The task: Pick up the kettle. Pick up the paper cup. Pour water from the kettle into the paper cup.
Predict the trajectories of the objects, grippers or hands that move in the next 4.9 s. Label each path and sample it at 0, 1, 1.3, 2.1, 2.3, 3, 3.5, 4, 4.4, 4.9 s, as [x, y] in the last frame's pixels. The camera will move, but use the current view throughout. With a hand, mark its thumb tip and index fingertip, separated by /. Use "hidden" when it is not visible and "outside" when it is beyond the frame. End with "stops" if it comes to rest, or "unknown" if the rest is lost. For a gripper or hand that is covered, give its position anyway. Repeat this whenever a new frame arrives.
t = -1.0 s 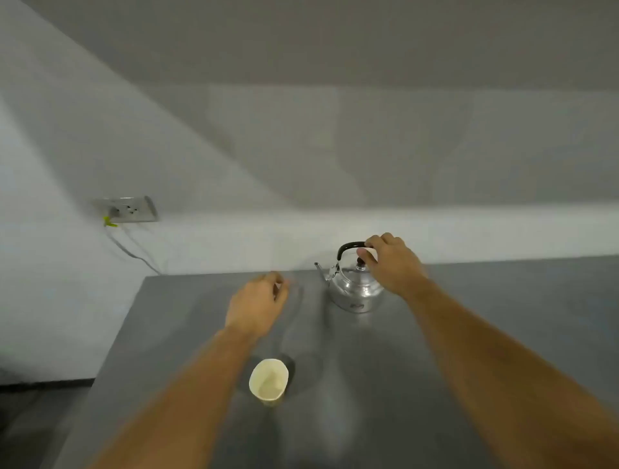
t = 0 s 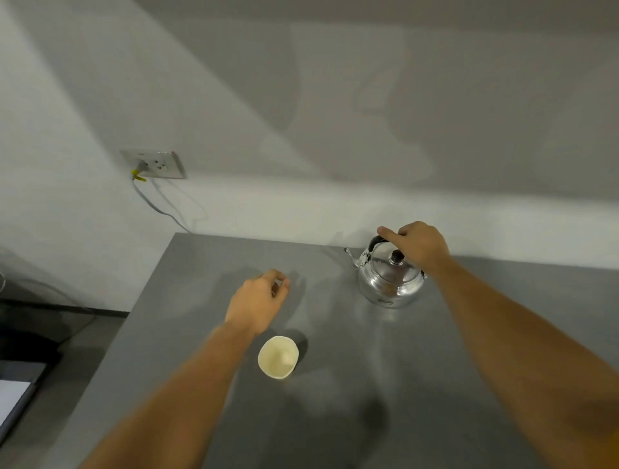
silver metal kettle with black handle: [391, 276] [368, 398] [357, 403] [355, 375] [357, 374] [357, 366] [357, 363] [358, 363] [357, 362] [356, 369]
left hand: [286, 279]/[283, 282] [297, 388]/[279, 352] [295, 385]/[277, 356] stops
right hand: [379, 228]/[410, 251] [346, 327]/[380, 354] [317, 333]/[364, 362] [291, 326]/[318, 334] [289, 324]/[314, 332] [285, 321]/[309, 330] [285, 322]/[306, 329] [287, 323]/[306, 331] [286, 323]/[304, 331] [291, 323]/[313, 331]

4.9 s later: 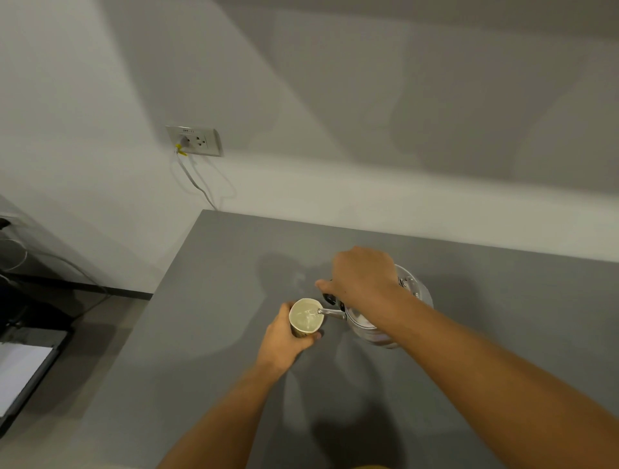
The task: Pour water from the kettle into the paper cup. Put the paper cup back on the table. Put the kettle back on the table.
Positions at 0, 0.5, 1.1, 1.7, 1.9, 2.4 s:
silver metal kettle with black handle: [386, 311] [385, 327] [418, 294] [412, 243] [408, 239] [406, 238]
paper cup: [307, 317] [307, 318] [323, 301] stops
left hand: [324, 336]/[305, 311] [324, 338]/[308, 309] [322, 276]/[316, 271] [325, 227]/[326, 235] [331, 222]/[331, 231] [332, 222]/[330, 229]
right hand: [326, 277]/[348, 281] [343, 284]/[374, 293] [403, 243]/[440, 261] [424, 205]/[437, 215] [421, 203]/[430, 212] [414, 195]/[425, 210]

